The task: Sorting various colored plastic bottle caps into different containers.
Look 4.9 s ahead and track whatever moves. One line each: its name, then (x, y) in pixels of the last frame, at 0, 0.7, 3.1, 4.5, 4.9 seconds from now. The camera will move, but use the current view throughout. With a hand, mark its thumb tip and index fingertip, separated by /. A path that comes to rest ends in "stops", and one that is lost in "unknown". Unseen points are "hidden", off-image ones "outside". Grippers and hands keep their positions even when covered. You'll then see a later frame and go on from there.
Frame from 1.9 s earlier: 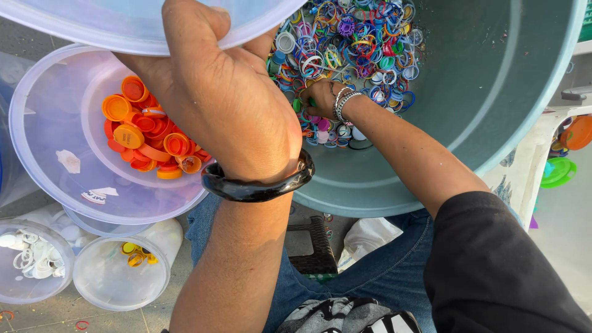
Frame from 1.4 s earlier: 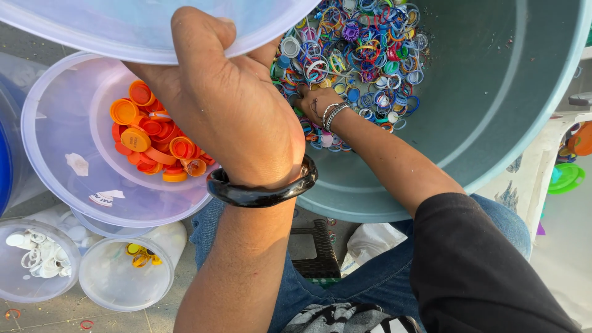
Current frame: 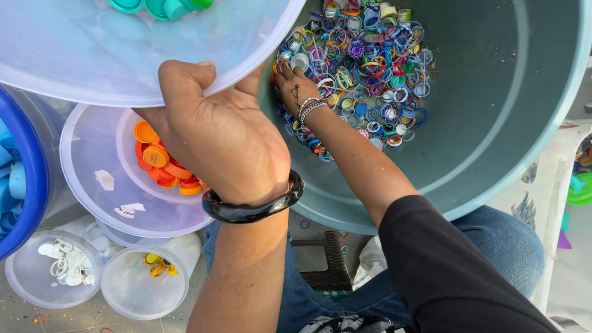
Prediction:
translucent plastic bowl of green caps: (143, 39) (140, 56) (168, 42) (197, 35) (193, 38)
bright green bottle cap: (407, 68) (407, 68) (407, 68) hidden (409, 104)
left hand: (201, 72)/(134, 31) (196, 79)/(126, 32) (218, 81)/(146, 37) (220, 71)/(156, 20) (216, 75)/(159, 28)
right hand: (285, 89)/(279, 80) (314, 129)/(304, 114) unknown

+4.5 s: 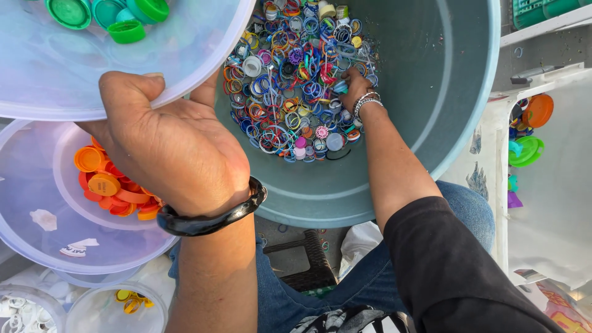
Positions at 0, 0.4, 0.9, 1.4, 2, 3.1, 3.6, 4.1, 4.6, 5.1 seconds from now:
translucent plastic bowl of green caps: (116, 46) (112, 50) (112, 49) (105, 51) (108, 52) (95, 63) (113, 67) (95, 79) (103, 71) (127, 77)
bright green bottle cap: hidden (361, 96) (363, 87) (367, 76) hidden hidden hidden hidden hidden hidden
left hand: (146, 81)/(68, 34) (143, 85)/(74, 44) (145, 84)/(72, 32) (142, 87)/(73, 39) (147, 85)/(76, 38) (152, 90)/(62, 44) (159, 84)/(79, 43) (147, 76)/(54, 41) (156, 74)/(90, 40) (126, 59)/(136, 89)
right hand: (340, 98)/(343, 77) (352, 84)/(354, 79) (337, 101)/(339, 88) (371, 64)/(363, 50) (331, 83)/(322, 69) (325, 80)/(328, 78) unknown

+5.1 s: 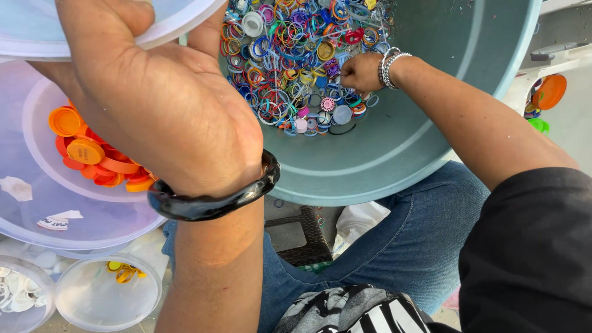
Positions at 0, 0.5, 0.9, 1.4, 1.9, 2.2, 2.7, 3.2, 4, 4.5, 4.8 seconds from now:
translucent plastic bowl of green caps: (102, 19) (88, 19) (88, 22) (91, 24) outside outside outside outside outside outside outside
left hand: outside/(115, 36) outside outside (142, 11)/outside (102, 19)/outside (78, 46)/outside (137, 64)/(26, 7) (123, 37)/outside (104, 30)/outside (131, 28)/outside (145, 34)/(102, 9)
right hand: (343, 88)/(344, 87) (365, 102)/(361, 104) (363, 109)/(362, 105) (367, 105)/(364, 103) (253, 133)/(230, 102) (184, 95)/(168, 75) (270, 33)/outside (319, 35)/(318, 10) (275, 32)/(271, 11) outside (310, 14)/(313, 8)

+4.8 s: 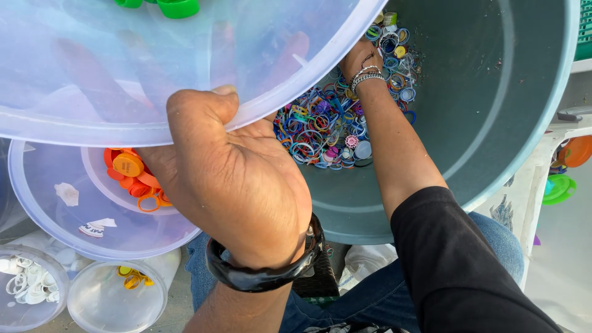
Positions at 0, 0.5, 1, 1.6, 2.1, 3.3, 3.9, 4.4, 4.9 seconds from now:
translucent plastic bowl of green caps: (171, 57) (169, 66) (160, 62) (164, 73) (152, 55) (165, 67) (199, 82) (203, 78) (192, 73)
left hand: (220, 103)/(185, 77) (217, 105)/(166, 70) (211, 106)/(124, 44) (205, 105)/(132, 40) (186, 92)/(127, 37) (204, 107)/(157, 48) (250, 104)/(198, 44) (220, 101)/(200, 55) (213, 94)/(187, 64)
right hand: (342, 52)/(345, 47) (382, 48)/(388, 35) (338, 52)/(343, 40) (330, 50)/(332, 38) (326, 37)/(328, 32) (311, 53)/(314, 50) unknown

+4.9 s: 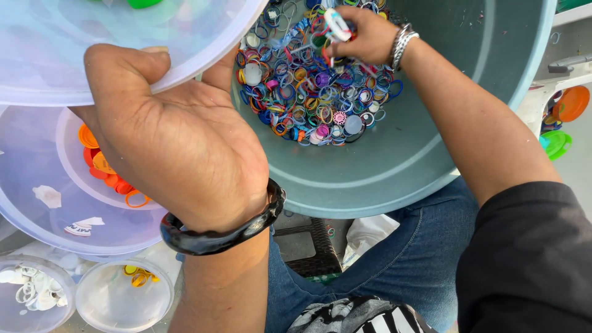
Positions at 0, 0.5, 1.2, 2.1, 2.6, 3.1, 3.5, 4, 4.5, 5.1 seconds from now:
translucent plastic bowl of green caps: (120, 39) (136, 42) (120, 41) (112, 43) (103, 32) outside outside outside outside outside
dark gray-green cap: hidden hidden hidden hidden (280, 48) (337, 26) outside outside stops
black bottle cap: hidden hidden (306, 49) (298, 47) (292, 45) (365, 11) hidden hidden hidden outside
handful of mixed plastic rings and caps: (335, 30) (361, 20) hidden hidden hidden hidden hidden hidden hidden hidden
left hand: (147, 60)/(116, 31) (160, 66)/(108, 21) (155, 65)/(115, 23) (148, 65)/(137, 44) (140, 45)/(129, 35) (178, 59)/(87, 2) (198, 69)/(104, 7) (244, 78)/(168, 37) (264, 89)/(159, 35) (201, 73)/(108, 21)
right hand: (330, 58)/(324, 35) (370, 4)/(358, 10) (310, 59)/(307, 45) (296, 32)/(292, 15) (279, 60)/(274, 32) (336, 25)/outside outside outside outside (516, 23)/outside

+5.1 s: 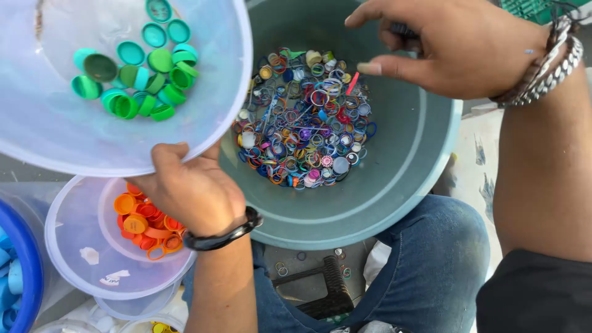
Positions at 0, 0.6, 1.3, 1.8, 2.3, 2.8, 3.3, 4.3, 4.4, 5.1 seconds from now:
translucent plastic bowl of green caps: (116, 74) (174, 77) (123, 123) (119, 128) (118, 131) (115, 130) (114, 140) (108, 157) stops
tangle of white, red and blue rings: hidden hidden hidden hidden (301, 85) (307, 72) (331, 71) hidden hidden hidden
left hand: (180, 146)/(121, 125) (174, 139)/(162, 87) (157, 140)/(110, 124) (162, 143)/(108, 132) (167, 145)/(97, 133) (161, 150)/(100, 135) (140, 149)/(88, 133) (123, 150)/(120, 159) (114, 150)/(120, 166) (129, 158)/(131, 157)
right hand: (379, 78)/(358, 28) (499, 69)/(505, 62) (297, 93)/(292, 84) (307, 97)/(307, 91) (302, 75)/(314, 77) (331, 40)/(324, 44) (355, 57)/(361, 49) (294, 143)/(284, 130) (301, 121)/(297, 108) (302, 119)/(299, 108)

